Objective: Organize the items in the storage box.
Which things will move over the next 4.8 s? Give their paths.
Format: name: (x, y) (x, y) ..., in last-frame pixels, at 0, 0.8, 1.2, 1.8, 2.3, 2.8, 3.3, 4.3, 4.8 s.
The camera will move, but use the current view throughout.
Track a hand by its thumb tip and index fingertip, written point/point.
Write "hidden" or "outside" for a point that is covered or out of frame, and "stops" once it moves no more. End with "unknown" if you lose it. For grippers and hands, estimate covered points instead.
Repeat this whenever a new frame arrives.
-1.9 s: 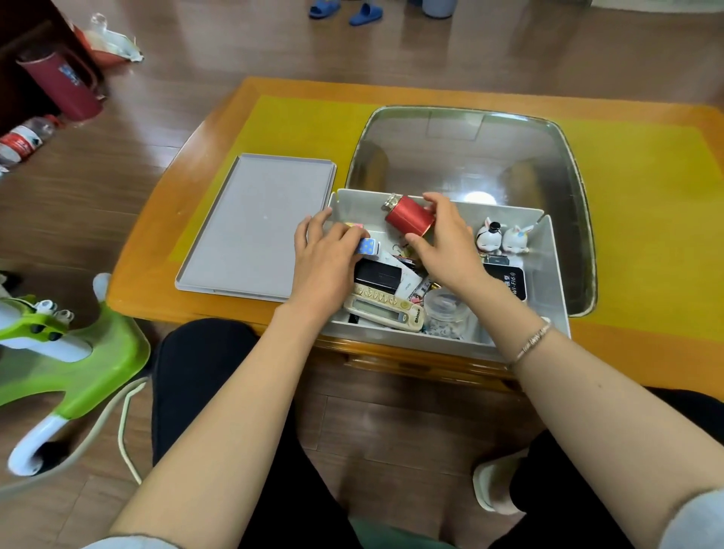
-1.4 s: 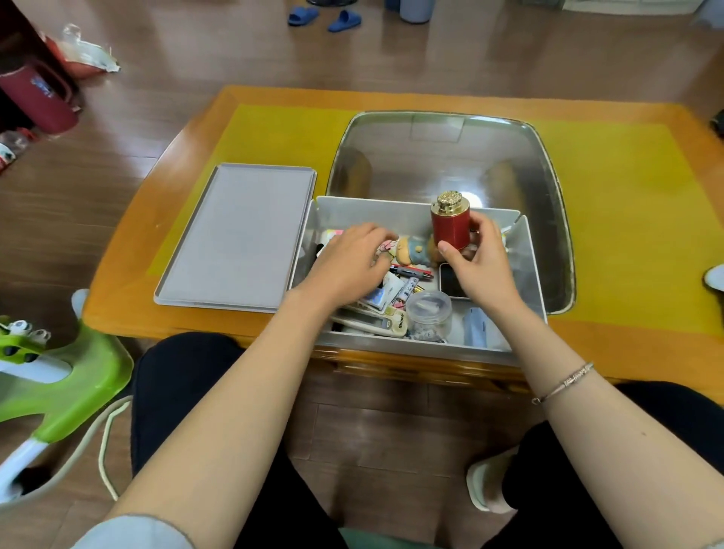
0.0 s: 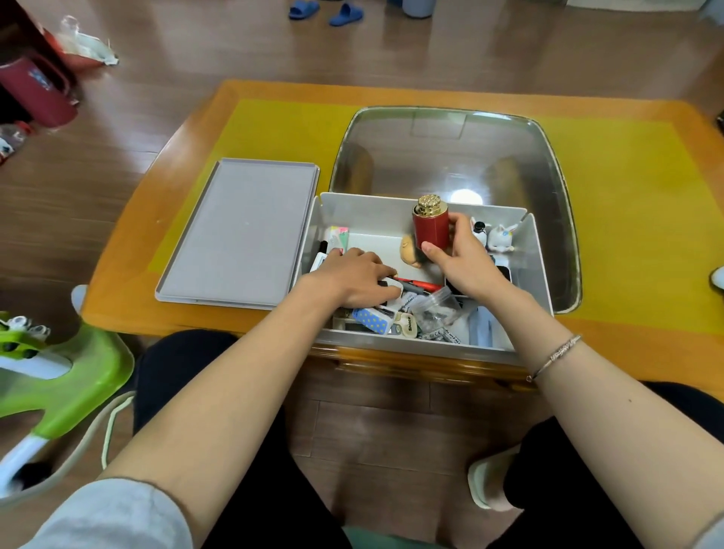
red canister with gold lid: (431, 224) (402, 222) (383, 236) (390, 237) (390, 237) (390, 237) (391, 237) (369, 236) (371, 237)
small pastel box: (337, 238) (337, 238) (337, 238) hidden hidden (341, 232) (345, 215) (411, 224) (392, 247)
orange and blue figurine: (412, 250) hidden hidden (422, 247) (416, 249) (417, 250) (421, 250) (431, 250) (431, 250)
left hand: (397, 285)/(395, 266) (397, 291)/(387, 267) (389, 285)/(375, 268) (384, 242)/(377, 222) (351, 251)/(355, 243) (356, 256)/(359, 245) (353, 242)/(356, 219) (370, 250)/(368, 208) (371, 259)/(368, 218)
right hand: (422, 243)/(437, 218) (395, 238)/(413, 202) (391, 253)/(382, 217) (416, 252)/(415, 233) (417, 235)/(407, 220) (416, 243)/(405, 228) (402, 240)/(390, 207) (416, 214)/(412, 208) (398, 239)/(401, 227)

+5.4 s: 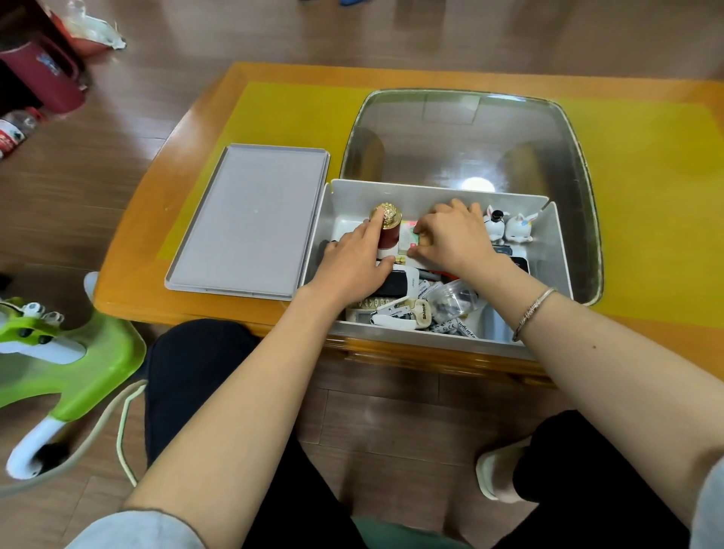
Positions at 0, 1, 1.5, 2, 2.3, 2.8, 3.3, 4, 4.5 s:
clear plastic jar: (450, 300) (450, 300) (450, 296) (466, 272) (503, 241) (542, 238) (483, 245) (465, 265) (487, 251)
clear round jar lid: (464, 297) hidden hidden (469, 261) (499, 241) (543, 233) (486, 241) (466, 262) (487, 248)
black rectangular device: (385, 284) (385, 284) (385, 284) (383, 295) (418, 273) (515, 303) (490, 314) stops
white digital thermometer: (404, 276) (404, 276) (404, 276) (393, 275) (434, 247) (528, 286) (461, 302) stops
gray cylindrical gadget: hidden hidden hidden hidden hidden (341, 271) (347, 270) (355, 267) (373, 252)
left hand: (393, 255)/(380, 203) (398, 258)/(382, 203) (392, 271)/(376, 231) (383, 303)/(372, 258) (406, 274)/(407, 234) (504, 297)/(503, 263) (374, 291)/(359, 254) (368, 280)/(337, 260) (361, 261)/(352, 247)
right hand: (407, 248)/(419, 231) (429, 265)/(434, 249) (429, 294)/(446, 280) (452, 262)/(464, 244) (493, 238)/(516, 211) (533, 240)/(551, 216) (472, 258)/(494, 217) (448, 281)/(469, 232) (464, 262)/(494, 225)

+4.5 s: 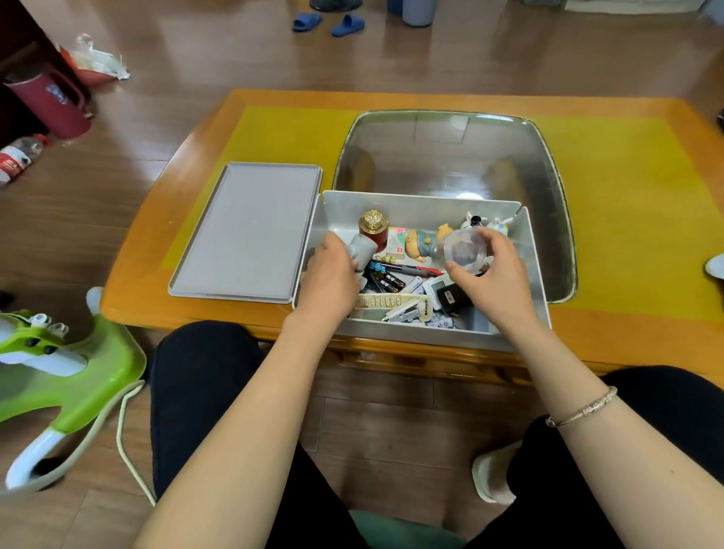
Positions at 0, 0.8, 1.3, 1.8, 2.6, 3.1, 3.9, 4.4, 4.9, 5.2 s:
clear plastic jar: (466, 251) (532, 234) (515, 231) (412, 265) (318, 244) (319, 245) (319, 243) (318, 245) (324, 247) (338, 252)
clear round jar lid: (465, 248) (536, 231) (520, 227) (412, 261) (318, 237) (319, 237) (319, 237) (318, 238) (324, 240) (338, 245)
black rectangular device: (455, 298) (455, 298) (455, 298) (455, 298) (455, 298) (455, 298) (434, 308) (490, 232) (503, 248) (503, 248)
gray cylindrical gadget: (360, 251) (485, 259) (485, 251) (485, 251) (485, 251) (485, 251) (485, 251) hidden hidden hidden
cream rectangular gadget: (393, 306) (393, 306) (393, 306) (385, 290) (376, 272) (474, 273) (489, 275) stops
left hand: (351, 263)/(342, 250) (466, 262)/(458, 237) (464, 270)/(468, 239) (427, 291)/(411, 238) (343, 257)/(304, 219) (342, 257)/(304, 218) (343, 257)/(304, 218) (341, 256)/(303, 217) (346, 261)/(310, 221) (358, 265)/(321, 226)
right hand: (445, 261)/(470, 227) (510, 238)/(553, 205) (498, 242)/(541, 200) (402, 278)/(411, 240) (391, 278)/(392, 276) (507, 260)/(502, 240) (432, 313)/(427, 286) (483, 247)/(492, 216) (415, 297)/(412, 271) (412, 323)/(411, 309)

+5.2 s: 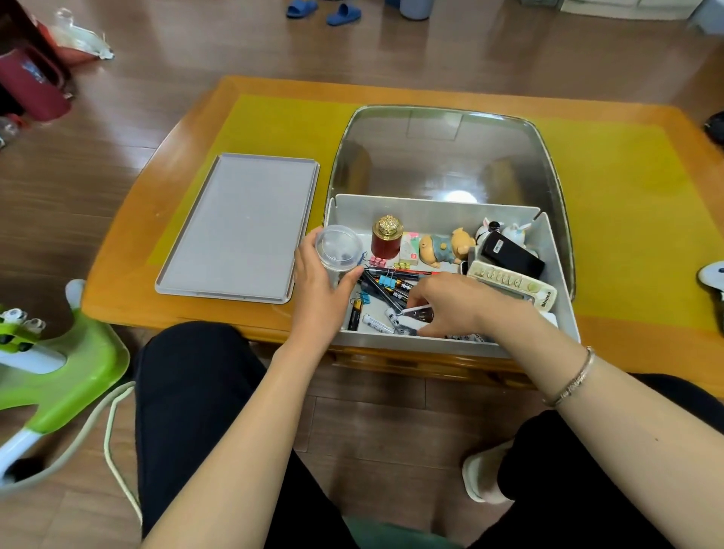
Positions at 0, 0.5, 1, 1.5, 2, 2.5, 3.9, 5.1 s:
clear plastic jar: (338, 252) (338, 251) (340, 252) (337, 248) (335, 245) (332, 243) (371, 254) hidden
clear round jar lid: (338, 246) (338, 244) (340, 245) (337, 242) (335, 238) (332, 236) (378, 248) hidden
blue polka-dot stapler: (414, 317) (506, 275) (535, 301) (545, 307) stops
red pen: (388, 268) (388, 268) (388, 268) (388, 268) (386, 280) (411, 325) stops
gray and black pen: (401, 275) (401, 275) (401, 275) (401, 275) (389, 272) (384, 280) (398, 312) (398, 312)
left hand: (358, 267)/(320, 225) (359, 265)/(320, 224) (360, 266)/(323, 223) (359, 263)/(322, 221) (359, 260)/(323, 220) (357, 257)/(319, 219) (393, 268)/(356, 223) (396, 241)/(398, 253)
right hand: (412, 327)/(411, 312) (504, 276)/(501, 271) (534, 295)/(527, 290) (450, 283)/(438, 272) (420, 280)/(418, 279) (398, 287)/(401, 282) (383, 245)/(393, 238) (402, 226)/(390, 251)

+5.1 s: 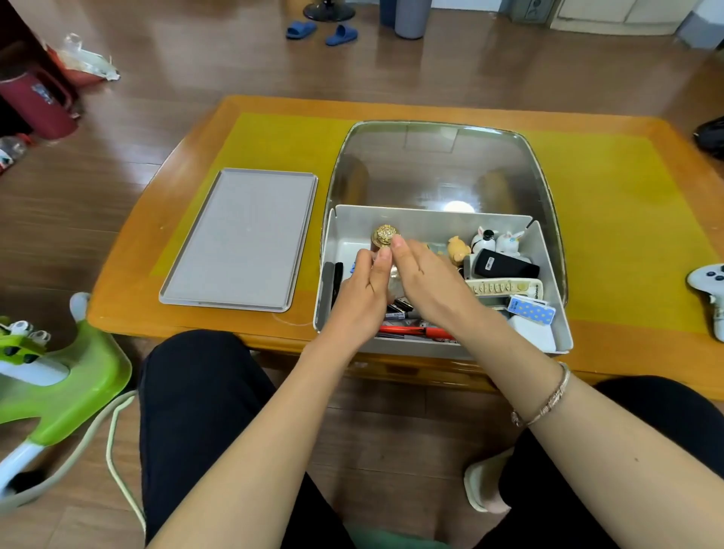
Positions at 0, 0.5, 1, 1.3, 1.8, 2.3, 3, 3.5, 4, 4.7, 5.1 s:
clear plastic jar: hidden (391, 278) (351, 241) (318, 241) (316, 250) (331, 257) (347, 264) (312, 246) (298, 252) (319, 250) (328, 252)
clear round jar lid: hidden (400, 269) (454, 254) hidden hidden hidden hidden hidden (423, 287) hidden hidden
red pen: (411, 331) (411, 331) (411, 331) (411, 331) (411, 331) (411, 331) (411, 331) (411, 331) (411, 325) (411, 317) (409, 288)
gray and black pen: (388, 313) (388, 313) (388, 313) (388, 313) (388, 313) (388, 313) (388, 313) (388, 313) (376, 309) (366, 307) (381, 287)
teal binder clip: hidden hidden (369, 295) (369, 295) (369, 295) (369, 281) (353, 273) (310, 246) (305, 256) (328, 255) (337, 257)
teal binder clip: hidden hidden (344, 310) (344, 310) (344, 310) (344, 310) (344, 310) (344, 310) (344, 311) (385, 324) (413, 289)
left hand: (389, 249)/(393, 261) (383, 242)/(391, 263) (342, 226)/(341, 230) (344, 252)/(304, 215) (339, 265)/(301, 227) (343, 274)/(317, 230) (359, 282)/(336, 238) (335, 251)/(300, 234) (322, 267)/(281, 225) (343, 267)/(304, 227) (352, 268)/(313, 230)
right hand: (396, 234)/(385, 259) (387, 265)/(381, 253) (430, 271)/(453, 244) (438, 254)/(450, 217) (372, 278)/(373, 269) (380, 283)/(379, 284) (376, 243)/(373, 236) (377, 280)/(374, 283) (337, 316)/(336, 303) (386, 310)/(386, 316) (418, 286)/(425, 286)

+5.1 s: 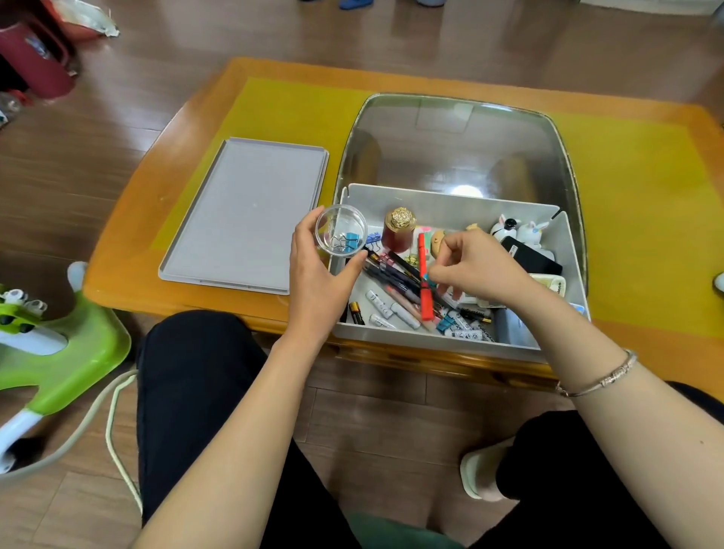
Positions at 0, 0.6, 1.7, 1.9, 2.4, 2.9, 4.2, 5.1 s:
clear plastic jar: (340, 234) (353, 243) (367, 251) (388, 258) (401, 268) (406, 277) (334, 231) (326, 239)
red pen: (424, 277) (372, 291) stops
gray and black pen: (395, 275) hidden hidden hidden hidden hidden (387, 288) (389, 293)
teal binder clip: (351, 241) (361, 248) (373, 258) (390, 268) (408, 279) (411, 278) (334, 233) (328, 239)
teal binder clip: (429, 278) (419, 319) (432, 282) (438, 269) (430, 264) (432, 257) (325, 220) (316, 235)
yellow binder clip: (410, 264) (410, 264) (410, 264) (410, 264) (410, 264) (410, 264) (410, 264) (430, 271)
left hand: (366, 253)/(325, 209) (374, 261)/(340, 216) (386, 269)/(349, 226) (399, 280)/(367, 233) (414, 294)/(390, 238) (430, 291)/(396, 254) (352, 250)/(318, 205) (347, 243)/(313, 225)
right hand: (433, 276)/(442, 277) (424, 303)/(405, 309) (433, 272)/(437, 274) (445, 260)/(444, 262) (434, 251)/(436, 253) (440, 250)/(439, 245) (413, 300)/(401, 286) (425, 257)/(418, 258)

